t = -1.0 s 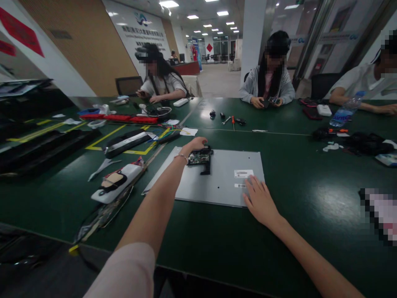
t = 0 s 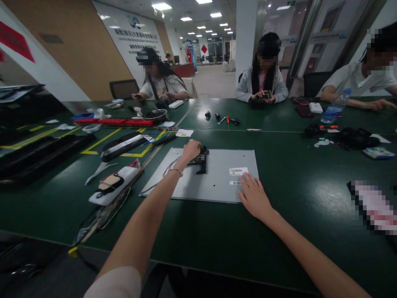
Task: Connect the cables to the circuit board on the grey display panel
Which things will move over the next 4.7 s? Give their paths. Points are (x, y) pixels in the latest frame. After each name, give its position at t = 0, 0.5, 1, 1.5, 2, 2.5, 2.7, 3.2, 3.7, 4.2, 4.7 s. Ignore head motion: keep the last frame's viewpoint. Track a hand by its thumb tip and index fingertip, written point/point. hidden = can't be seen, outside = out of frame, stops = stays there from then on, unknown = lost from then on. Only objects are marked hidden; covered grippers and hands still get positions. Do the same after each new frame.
grey display panel: (206, 175) (206, 175) (213, 182) (225, 188) (228, 189) (231, 188) stops
circuit board in black frame: (198, 158) (198, 158) (202, 162) (210, 166) (213, 167) (215, 166) (216, 168) (224, 178) (226, 178) (228, 181) (231, 185)
thin grey cable: (159, 181) (156, 185) (161, 190) (169, 197) (172, 200) (186, 187) (186, 192) (163, 212) (187, 195) (189, 197) (192, 199)
left hand: (198, 148)/(201, 145) (181, 164)/(182, 158) (191, 176)/(188, 169) (198, 182)/(196, 174) (201, 186)/(199, 176) (211, 182)/(211, 157) (215, 179)/(214, 164) (220, 191)/(224, 174) (216, 187)/(218, 164) (219, 192)/(221, 165) (218, 198)/(224, 168)
right hand: (240, 191)/(241, 178) (241, 193)/(242, 180) (251, 202)/(251, 186) (267, 184)/(263, 178) (255, 187)/(253, 174) (258, 184)/(256, 172) (259, 184)/(256, 172) (259, 184)/(256, 173) (260, 185)/(257, 173) (259, 186)/(257, 174) (263, 191)/(260, 176)

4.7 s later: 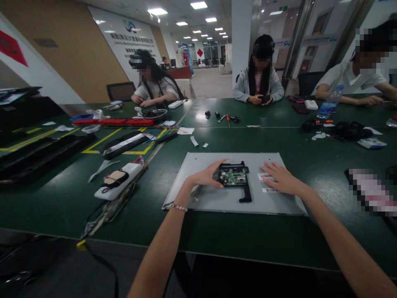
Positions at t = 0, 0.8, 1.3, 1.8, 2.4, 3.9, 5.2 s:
grey display panel: (234, 181) (248, 186) stops
circuit board in black frame: (233, 177) (248, 181) stops
thin grey cable: (196, 190) (211, 198) (191, 209) stops
left hand: (222, 188)/(227, 159) (242, 194)/(241, 164) (202, 147)/(206, 144) unknown
right hand: (264, 180)/(261, 167) (259, 175)/(255, 162) (263, 170)/(258, 160) (261, 172)/(256, 162) (256, 178)/(249, 172) (256, 169)/(250, 168) (253, 168)/(248, 158)

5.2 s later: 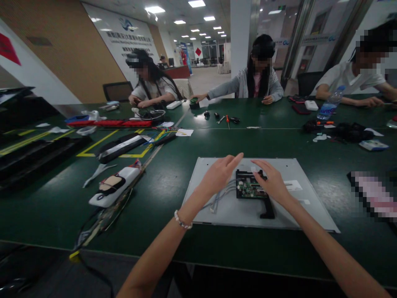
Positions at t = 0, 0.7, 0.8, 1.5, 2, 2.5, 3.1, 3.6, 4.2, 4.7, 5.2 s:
long white tape strip: hidden (241, 168) (241, 169) (225, 192) (226, 196) (227, 199) stops
left hand: (229, 167)/(238, 158) (233, 181)/(243, 174) (233, 181)/(242, 175) (221, 197)/(226, 192) (224, 198)/(227, 195) (227, 198)/(226, 194) (229, 202)/(226, 195) (226, 202)/(224, 194) (223, 200)/(226, 193) (220, 201)/(224, 191) (224, 214)/(228, 201)
right hand: (255, 173)/(250, 163) (241, 181)/(238, 164) (241, 181)/(238, 165) (233, 198)/(230, 199) (233, 211)/(227, 207) (248, 224)/(237, 214) (256, 220)/(246, 213) (256, 220)/(245, 214) (256, 222)/(245, 215) (257, 226)/(245, 218) (306, 217)/(302, 200)

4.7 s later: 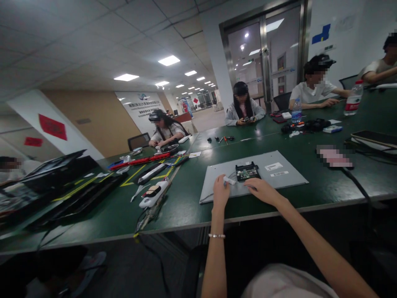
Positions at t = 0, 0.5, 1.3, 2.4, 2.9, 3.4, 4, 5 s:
grey display panel: (247, 175) (247, 175) (222, 176) (215, 176) (215, 176) (215, 176) (215, 176) (221, 176)
circuit board in black frame: (247, 173) (247, 173) (223, 174) (206, 168) (207, 168) (207, 168) (207, 168) (210, 168)
thin grey cable: (209, 195) (209, 195) (195, 188) (184, 185) (182, 189) (183, 188) (175, 195) (193, 179)
long white tape strip: (230, 180) (229, 179) (206, 181) (193, 176) hidden hidden hidden hidden
left hand: (225, 183)/(226, 176) (229, 189)/(230, 180) (228, 188)/(228, 180) (216, 173)/(210, 166) (197, 176)/(197, 177) (203, 156)/(205, 157) (193, 174)/(189, 169) (182, 181)/(180, 185)
right hand: (249, 188)/(242, 187) (283, 178)/(281, 171) (255, 189)/(257, 175) (248, 187)/(247, 178) (248, 188)/(248, 179) (248, 188)/(247, 178) (248, 188)/(248, 179) (258, 177)/(258, 173)

